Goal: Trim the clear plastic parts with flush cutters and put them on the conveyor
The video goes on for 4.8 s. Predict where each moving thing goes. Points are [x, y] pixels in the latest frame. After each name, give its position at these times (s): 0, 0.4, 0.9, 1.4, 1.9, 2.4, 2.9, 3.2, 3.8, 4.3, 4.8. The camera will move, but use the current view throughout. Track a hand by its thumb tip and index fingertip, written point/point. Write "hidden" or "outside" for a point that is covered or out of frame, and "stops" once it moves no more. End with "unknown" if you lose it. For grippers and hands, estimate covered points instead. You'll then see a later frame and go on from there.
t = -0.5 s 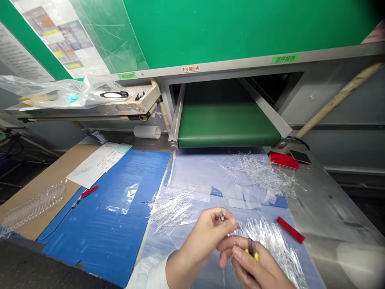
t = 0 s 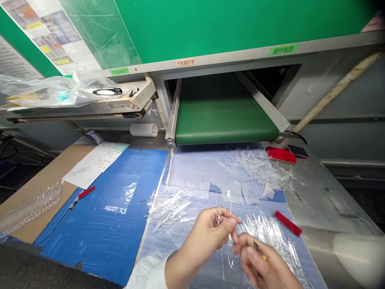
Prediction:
yellow-handled flush cutters: [260, 253] [265, 240] [260, 244] [257, 240] [257, 233] [271, 237] [264, 231] [285, 228] [257, 236] [255, 239] [255, 242]
clear molded plastic part: [227, 229] [230, 229] [228, 229] [229, 229] [227, 237] [230, 238] [236, 236] [245, 205] [232, 230] stops
left hand: [240, 218]/[240, 223] [244, 224]/[243, 234] [243, 232]/[241, 245] [241, 230]/[236, 249] [246, 244]/[241, 256] [235, 222]/[241, 234] [247, 238]/[253, 249] [219, 200]/[221, 198] [243, 224]/[236, 233] [241, 228]/[236, 240] [243, 233]/[237, 241]
right hand: [244, 241]/[234, 258] [246, 230]/[246, 247] [241, 238]/[239, 254] [240, 238]/[237, 245] [242, 223]/[246, 234] [253, 231]/[261, 242] [242, 215]/[237, 220] [264, 205]/[266, 212] [239, 225]/[245, 245] [237, 231]/[241, 250] [237, 233]/[241, 254]

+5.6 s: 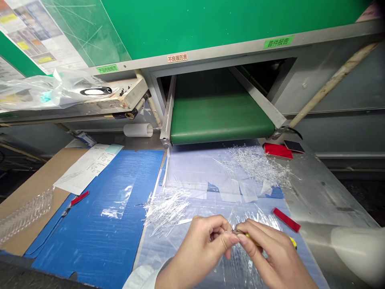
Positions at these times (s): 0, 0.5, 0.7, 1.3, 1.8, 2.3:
yellow-handled flush cutters: [262, 239] [266, 230] [254, 233] [255, 243] [255, 243] [271, 226]
clear molded plastic part: [230, 231] [229, 235] [231, 236] [231, 232] [231, 232] [229, 239]
left hand: [240, 234]/[231, 250] [238, 242]/[234, 250] [243, 244]/[238, 249] [241, 235]/[235, 244] [241, 235]/[235, 244] [240, 238]/[234, 249]
right hand: [238, 235]/[238, 247] [252, 223]/[251, 231] [233, 228]/[244, 237] [235, 232]/[243, 254] [235, 233]/[241, 255] [252, 215]/[252, 226]

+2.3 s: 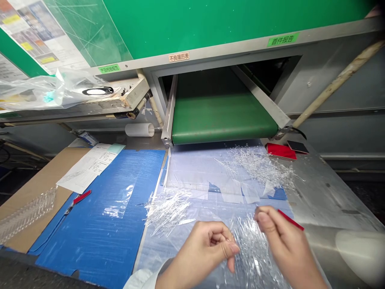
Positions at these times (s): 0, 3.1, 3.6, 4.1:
yellow-handled flush cutters: [274, 229] hidden [18, 154] [45, 150]
white roll of plastic film: [362, 254] hidden outside [8, 169]

